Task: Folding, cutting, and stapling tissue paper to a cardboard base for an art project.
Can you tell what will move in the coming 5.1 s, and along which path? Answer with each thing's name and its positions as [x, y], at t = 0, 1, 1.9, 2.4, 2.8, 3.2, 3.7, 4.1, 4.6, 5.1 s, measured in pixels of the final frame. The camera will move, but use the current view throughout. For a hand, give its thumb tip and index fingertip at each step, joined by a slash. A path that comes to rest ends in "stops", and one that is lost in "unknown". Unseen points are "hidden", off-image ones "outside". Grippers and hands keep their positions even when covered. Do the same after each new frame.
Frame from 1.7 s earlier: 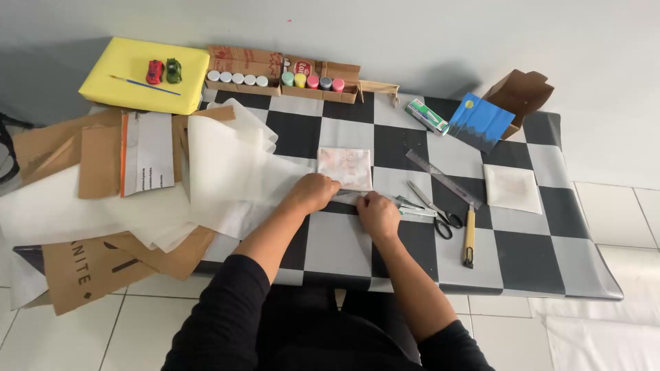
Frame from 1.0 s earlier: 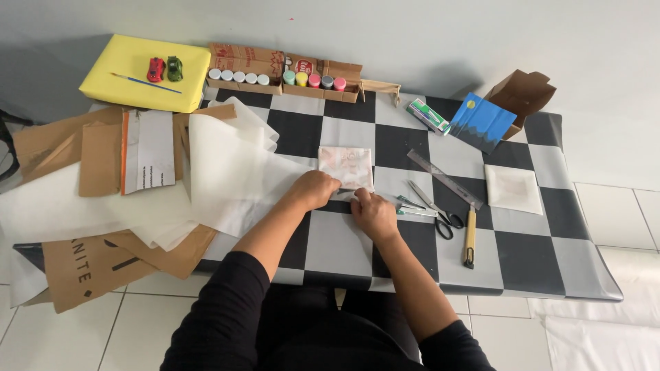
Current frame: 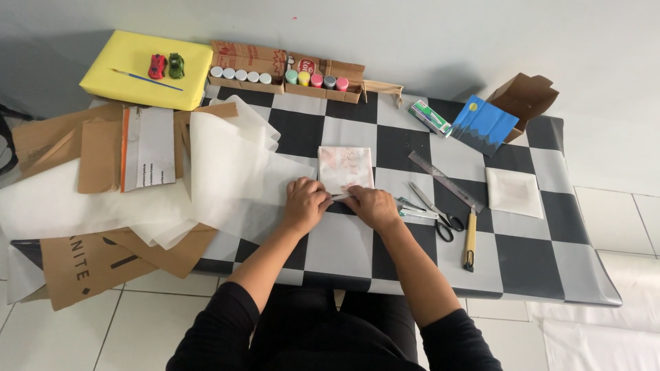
left hand: [329, 200]/[327, 198] [354, 239]/[344, 210] [360, 242]/[349, 205] [368, 231]/[345, 196] [368, 230]/[350, 195] [371, 233]/[352, 195] [359, 224]/[341, 192] [329, 207]/[336, 196] [321, 198]/[322, 197] [319, 195]/[322, 176]
right hand: [348, 201]/[351, 192] [351, 195]/[354, 194] [359, 193]/[354, 187] [361, 187]/[353, 182] [360, 187]/[352, 183] [376, 197]/[377, 197] [369, 198]/[371, 201] [367, 197]/[372, 199] [365, 198]/[369, 201] [362, 200]/[368, 184]

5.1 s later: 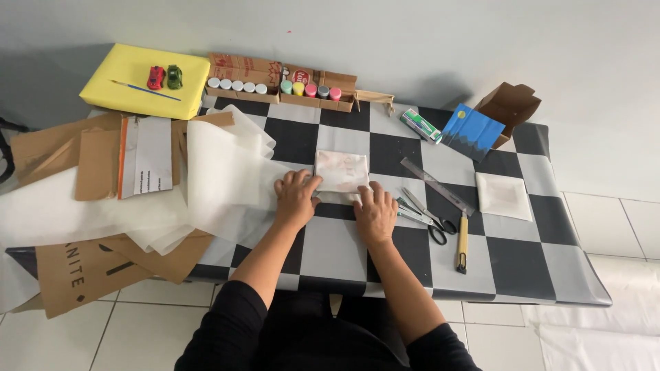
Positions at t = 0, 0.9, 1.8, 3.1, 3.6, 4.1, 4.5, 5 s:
tissue-wrapped cardboard square with red print: [341, 175] [345, 174] [347, 177] [344, 189] [354, 164] [347, 174] [339, 209] [345, 192]
left hand: [315, 200]/[318, 182] [326, 195]/[327, 197] [358, 191]/[359, 168] [334, 201]/[312, 175] [343, 180]/[334, 172] [351, 196]/[354, 189] [342, 172]/[336, 176] [330, 170]/[324, 182]
right hand: [357, 204]/[363, 189] [354, 205]/[353, 207] [359, 203]/[357, 201] [358, 199]/[382, 184] [365, 184]/[370, 181] [351, 201]/[355, 189] [360, 203]/[358, 191] [369, 169]/[367, 163]

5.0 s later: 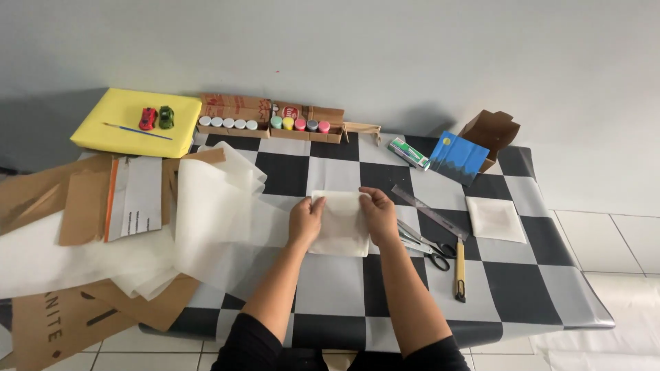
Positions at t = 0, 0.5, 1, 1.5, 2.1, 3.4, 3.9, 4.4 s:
tissue-wrapped cardboard square with red print: [339, 223] [335, 208] [338, 212] [339, 209] [343, 209] [336, 167] [334, 170] [336, 173]
left hand: [323, 201]/[317, 213] [318, 190]/[321, 184] [312, 196]/[319, 194] [316, 194]/[321, 193] [320, 192]/[325, 192] [317, 193]/[316, 181] [326, 193]/[312, 178] [333, 196]/[330, 193]
right hand: [363, 198]/[360, 192] [360, 191]/[363, 188] [365, 193]/[369, 192] [363, 189]/[373, 191] [368, 188]/[372, 192] [362, 191]/[355, 186] [354, 188]/[356, 188] [350, 193]/[356, 187]

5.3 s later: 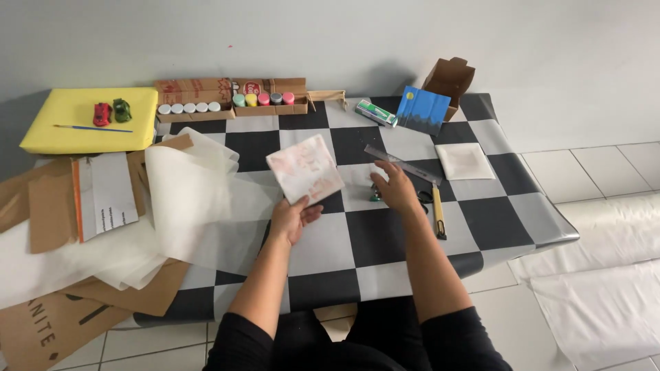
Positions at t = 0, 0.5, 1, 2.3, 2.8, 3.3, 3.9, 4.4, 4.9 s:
tissue-wrapped cardboard square with red print: [305, 170] [290, 165] [289, 163] [302, 169] [312, 170] [313, 165] [306, 150] [308, 151] [310, 156]
green and silver stapler: [377, 192] [351, 191] [319, 199] [361, 183] [367, 182] [360, 181] [340, 194] [339, 194] [345, 194]
left hand: [309, 195]/[308, 191] [298, 185]/[296, 182] [301, 185]/[295, 181] [304, 192]/[302, 186] [310, 193]/[306, 186] [320, 183]/[318, 182] [315, 169]/[308, 167] [323, 175]/[316, 173] [330, 176]/[321, 172]
right hand: [371, 173]/[376, 163] [354, 196]/[348, 192] [321, 191]/[316, 198] [351, 179]/[353, 183] [349, 182]/[355, 185] [335, 185]/[346, 183] [343, 180]/[330, 194] [344, 176]/[333, 192] [348, 174]/[340, 187]

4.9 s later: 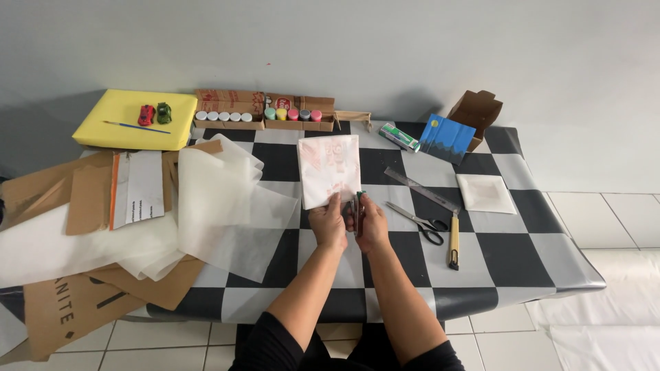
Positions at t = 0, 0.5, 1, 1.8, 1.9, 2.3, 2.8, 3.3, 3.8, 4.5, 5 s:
tissue-wrapped cardboard square with red print: [329, 171] [335, 169] [338, 176] [336, 168] [340, 168] [345, 171] [348, 171] [348, 170] [352, 215] [340, 190] [355, 182]
green and silver stapler: [358, 212] [361, 213] [383, 196] [348, 220] [348, 221] [351, 221] [350, 221] [350, 223] [389, 207] [383, 187] [396, 188]
left hand: [345, 193]/[337, 188] [346, 191]/[336, 185] [331, 199]/[328, 197] [337, 198]/[333, 197] [337, 197]/[333, 197] [345, 200]/[341, 199] [347, 199]/[343, 200] [341, 194]/[340, 198] [322, 199]/[336, 201] [319, 184]/[321, 180] [307, 181]/[310, 178]
right hand: [364, 193]/[354, 205] [366, 195]/[359, 202] [365, 198]/[373, 190] [346, 202]/[342, 221] [345, 201]/[341, 221] [346, 202]/[342, 217] [347, 203]/[343, 217] [344, 208]/[344, 219] [401, 190]/[375, 192] [372, 181]/[373, 180] [385, 177]/[385, 178]

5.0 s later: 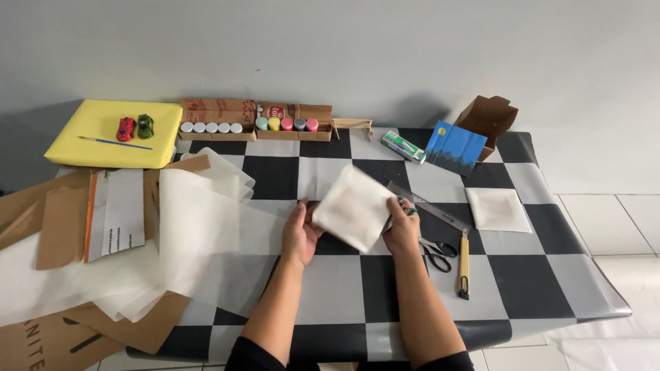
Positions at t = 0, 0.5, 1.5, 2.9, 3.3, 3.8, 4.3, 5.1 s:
tissue-wrapped cardboard square with red print: [355, 208] [351, 193] [353, 210] [524, 209] [506, 206] [504, 219] stops
green and silver stapler: [401, 211] [389, 217] hidden [382, 220] stops
translucent white tissue sheet: [210, 237] [210, 237] [210, 237] [210, 237] [210, 237] [210, 237] [223, 239] [271, 225]
left hand: [303, 203]/[306, 197] [338, 218]/[334, 208] [322, 220]/[329, 208] [341, 231]/[336, 213] [341, 231]/[338, 217] [340, 238]/[336, 223] [284, 258]/[282, 251] [334, 249]/[335, 238]
right hand: [389, 198]/[389, 198] [384, 199]/[385, 202] [382, 206]/[377, 207] [494, 211]/[519, 202] [502, 231]/[491, 222] [368, 213]/[373, 198] [304, 231]/[304, 221] [322, 220]/[333, 199]

